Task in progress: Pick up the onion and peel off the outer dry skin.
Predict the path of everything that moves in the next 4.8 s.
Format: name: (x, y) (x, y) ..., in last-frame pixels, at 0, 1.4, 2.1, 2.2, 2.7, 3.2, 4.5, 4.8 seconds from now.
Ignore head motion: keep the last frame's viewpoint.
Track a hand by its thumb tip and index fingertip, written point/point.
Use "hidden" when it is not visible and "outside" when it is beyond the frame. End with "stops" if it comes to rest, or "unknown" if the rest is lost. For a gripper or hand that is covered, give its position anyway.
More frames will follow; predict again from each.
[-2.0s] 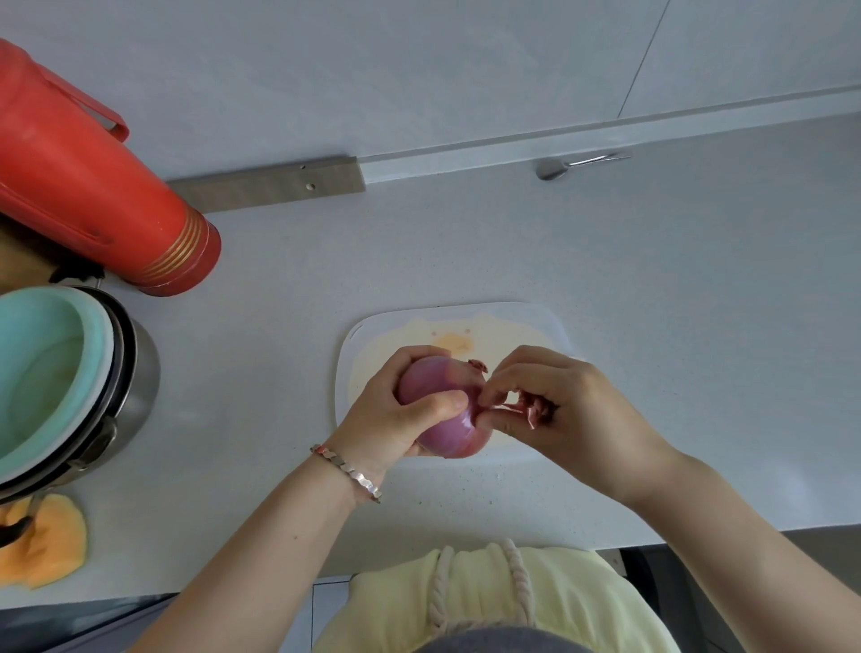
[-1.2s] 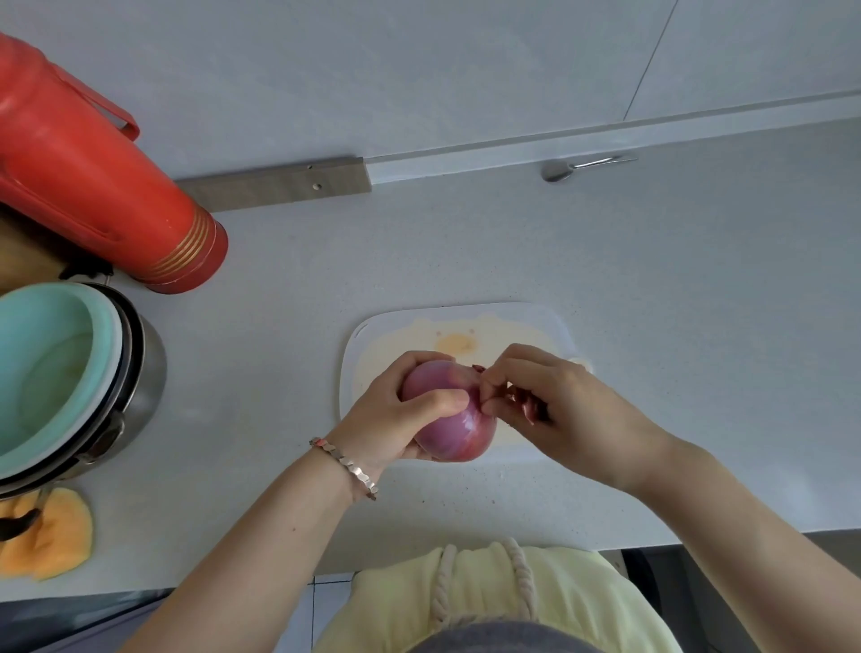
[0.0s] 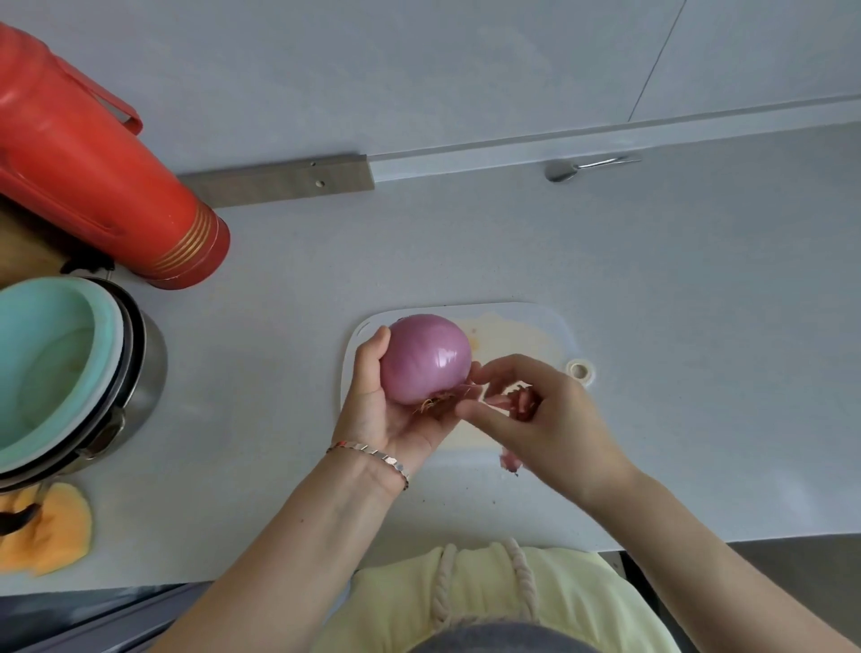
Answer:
red onion: (425, 358) (419, 345) (427, 352) (429, 354) (418, 341) (420, 346) (427, 343) (432, 349)
bunch of dry onion skin: (515, 416) (493, 400) (497, 397) (499, 400) (495, 423) (493, 432) stops
left hand: (396, 322)/(448, 337) (422, 312)/(413, 313) (403, 306)/(443, 337) (399, 309)/(444, 342) (392, 299)/(435, 331) (424, 303)/(406, 317) (438, 319)/(399, 319) (445, 331)/(405, 323)
right hand: (455, 401)/(468, 389) (445, 377)/(458, 379) (467, 380)/(466, 387) (471, 379)/(468, 385) (478, 378)/(458, 377) (453, 367)/(460, 398) (459, 390)/(449, 413) (471, 401)/(464, 422)

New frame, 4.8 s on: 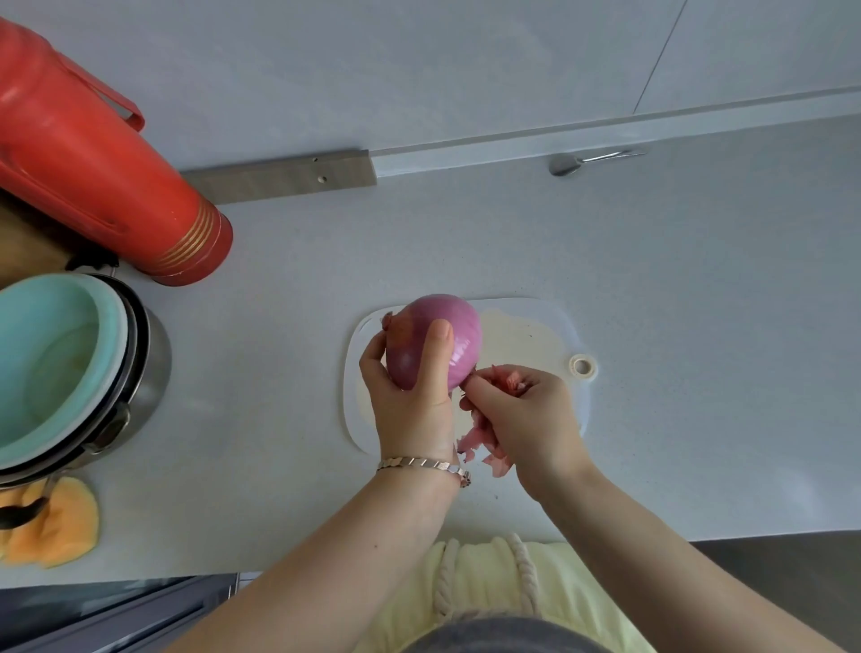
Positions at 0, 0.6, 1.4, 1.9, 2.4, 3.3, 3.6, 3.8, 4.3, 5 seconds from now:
red onion: (433, 343) (455, 362) (452, 370) (460, 384) (469, 379) (478, 396) (489, 398) (491, 408) (484, 371) (464, 379)
bunch of dry onion skin: (488, 429) (519, 444) (572, 410) (544, 406) (537, 391) (589, 440) (556, 423) (559, 387) (559, 390) (559, 394)
left hand: (446, 325)/(406, 318) (427, 312)/(461, 351) (446, 385)/(458, 327) (479, 402)/(468, 322) (505, 418)/(491, 337) (527, 406)/(496, 339) (517, 398)/(520, 355) (524, 401)/(520, 367) (525, 396)/(495, 326) (485, 364)/(487, 347)
right hand: (473, 395)/(466, 417) (486, 394)/(493, 418) (555, 365)/(544, 373) (489, 369)/(500, 387) (518, 386)/(555, 422) (495, 370)/(558, 407) (515, 348)/(549, 400) (517, 367)/(554, 420) (517, 374)/(565, 404) (564, 328)/(595, 362)

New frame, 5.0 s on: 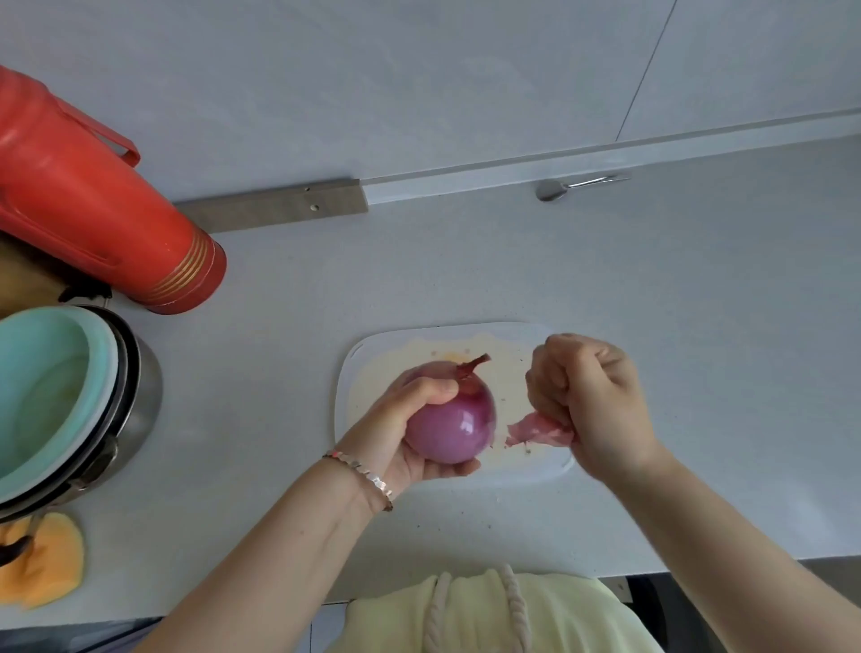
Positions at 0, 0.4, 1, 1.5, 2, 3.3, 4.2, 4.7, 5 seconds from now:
red onion: (448, 413) (438, 420) (443, 448) (449, 457) (450, 435) (445, 435) (447, 436) stops
bunch of dry onion skin: (541, 429) (549, 431) (533, 409) (525, 404) (537, 435) (523, 427) (540, 418) (532, 423) (544, 418)
left hand: (467, 399)/(472, 378) (473, 423)/(464, 377) (465, 384)/(471, 411) (480, 407)/(473, 415) (472, 403)/(473, 379) (483, 396)/(473, 379) (455, 377)/(469, 379) (456, 382)/(472, 389) (449, 384)/(470, 389)
right hand: (545, 361)/(574, 398) (512, 366)/(483, 371) (481, 430)/(465, 417) (474, 406)/(480, 422) (519, 370)/(534, 382) (500, 428)/(512, 440) (481, 419)/(489, 431) (488, 422)/(507, 439) (484, 422)/(485, 424)

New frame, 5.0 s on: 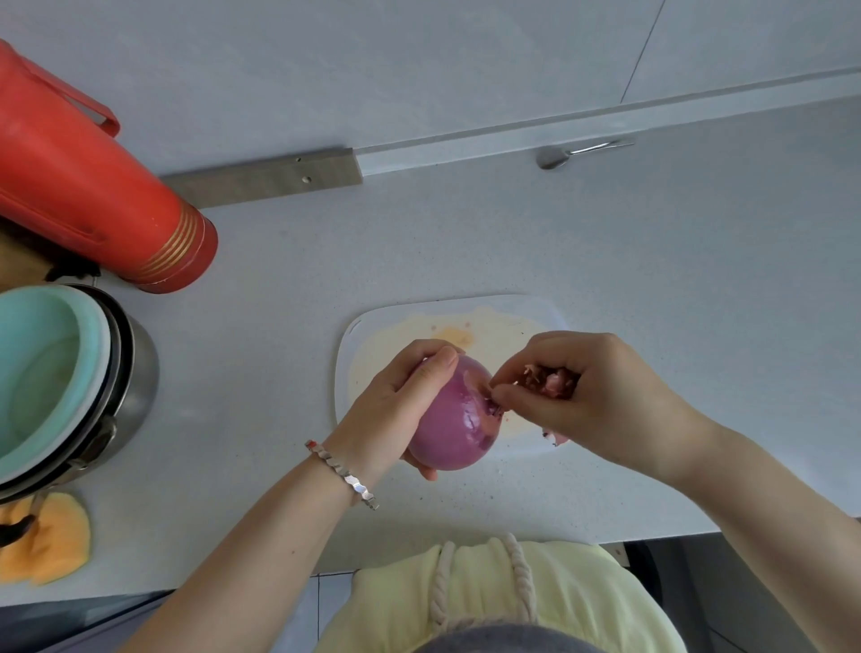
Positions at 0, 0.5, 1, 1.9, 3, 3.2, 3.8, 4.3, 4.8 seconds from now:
red onion: (452, 412) (445, 416) (447, 413) (445, 375) (461, 377) (463, 382) (431, 371) (431, 381) (450, 370)
bunch of dry onion skin: (550, 386) (526, 400) (547, 389) (554, 392) (540, 394) (545, 396) (528, 371) (504, 382) (524, 408)
left hand: (452, 353)/(473, 359) (463, 371)/(480, 361) (461, 367)/(473, 358) (452, 401)/(451, 330) (452, 365)/(471, 329) (456, 382)/(458, 330) (430, 372)/(433, 322) (446, 370)/(436, 326) (454, 338)/(453, 329)
right hand: (488, 391)/(490, 393) (490, 415)/(510, 418) (483, 384)/(499, 382) (542, 324)/(550, 343) (520, 321)/(539, 338) (514, 327)/(543, 349) (460, 371)/(478, 361) (483, 382)/(507, 392) (496, 348)/(514, 380)

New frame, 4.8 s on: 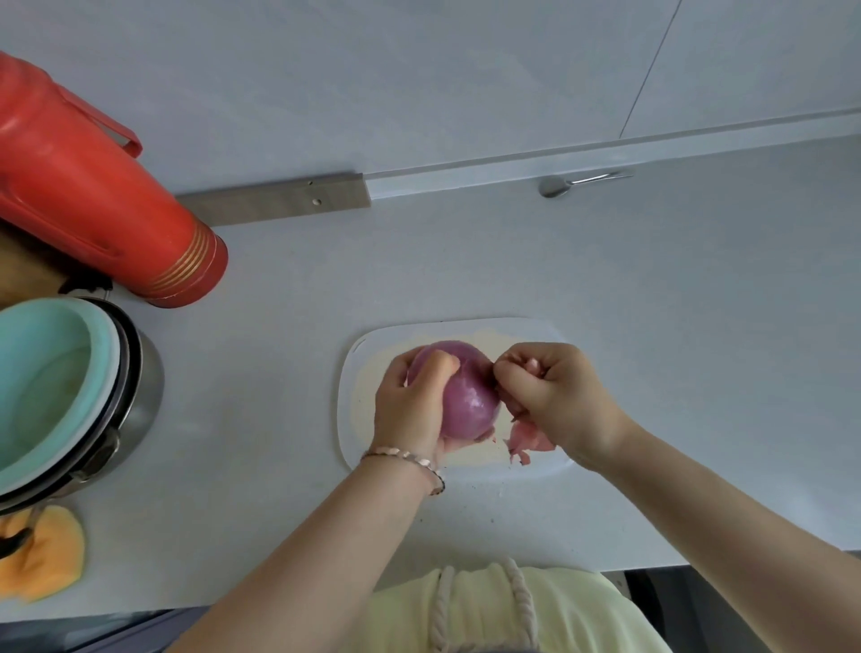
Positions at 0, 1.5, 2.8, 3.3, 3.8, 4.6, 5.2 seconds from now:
red onion: (455, 390) (447, 398) (437, 397) (448, 420) (466, 426) (482, 447) (461, 428)
bunch of dry onion skin: (527, 429) (522, 429) (532, 429) (521, 399) (538, 394) (527, 403) (539, 403)
left hand: (460, 359)/(458, 351) (436, 356)/(477, 383) (459, 373)/(418, 349) (459, 382)/(448, 374) (463, 367)/(492, 399) (492, 400)/(514, 413) (482, 379)/(490, 412)
right hand: (500, 370)/(517, 402) (487, 361)/(510, 395) (477, 383)/(480, 399) (478, 398)/(489, 409) (485, 412)/(486, 390) (485, 395)/(484, 396) (484, 405)/(472, 374)

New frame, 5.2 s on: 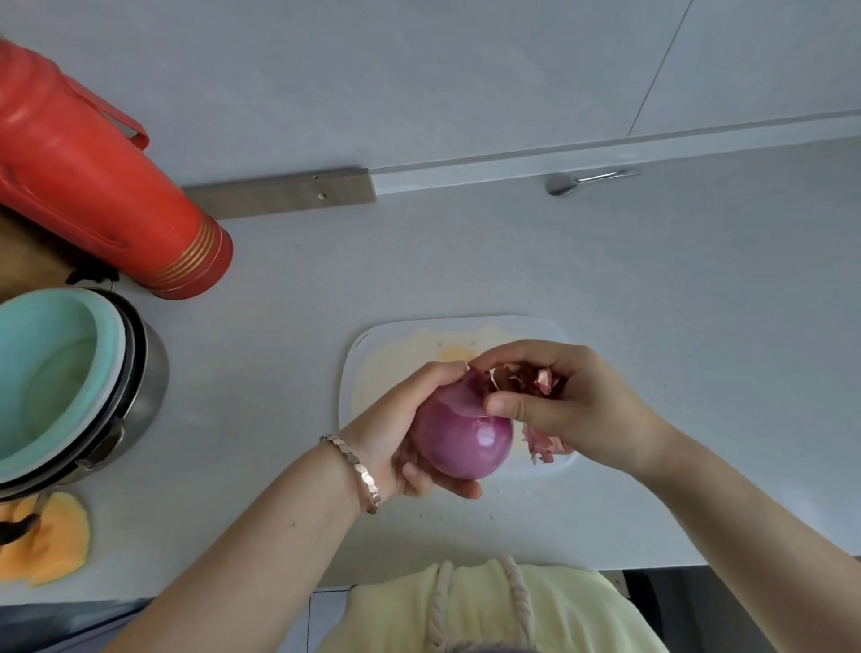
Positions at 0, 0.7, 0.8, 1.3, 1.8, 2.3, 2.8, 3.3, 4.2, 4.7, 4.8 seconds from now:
red onion: (461, 425) (455, 401) (450, 400) (455, 413) (459, 435) (461, 423) (462, 418) (473, 429) (468, 394) (445, 396) (448, 386)
bunch of dry onion skin: (540, 403) (555, 405) (557, 410) (542, 391) (539, 400) (545, 390) (530, 402) (532, 406) (530, 381) (524, 430) (519, 431)
left hand: (483, 377)/(490, 410) (457, 379)/(483, 397) (452, 380)/(484, 392) (463, 374)/(483, 379) (481, 392)/(493, 413) (474, 395)/(496, 398) (488, 407)/(487, 381) (486, 399)/(510, 399) (483, 368)/(475, 358) (477, 382)/(444, 348) (483, 388)/(446, 341)
right hand: (484, 403)/(473, 372) (541, 326)/(534, 358) (524, 345)/(529, 367) (487, 405)/(477, 394) (488, 421)/(485, 422) (485, 414)/(475, 391) (518, 390)/(487, 400) (510, 391)/(489, 387) (501, 331)/(493, 352) (499, 362)/(494, 390) (499, 369)/(491, 399)

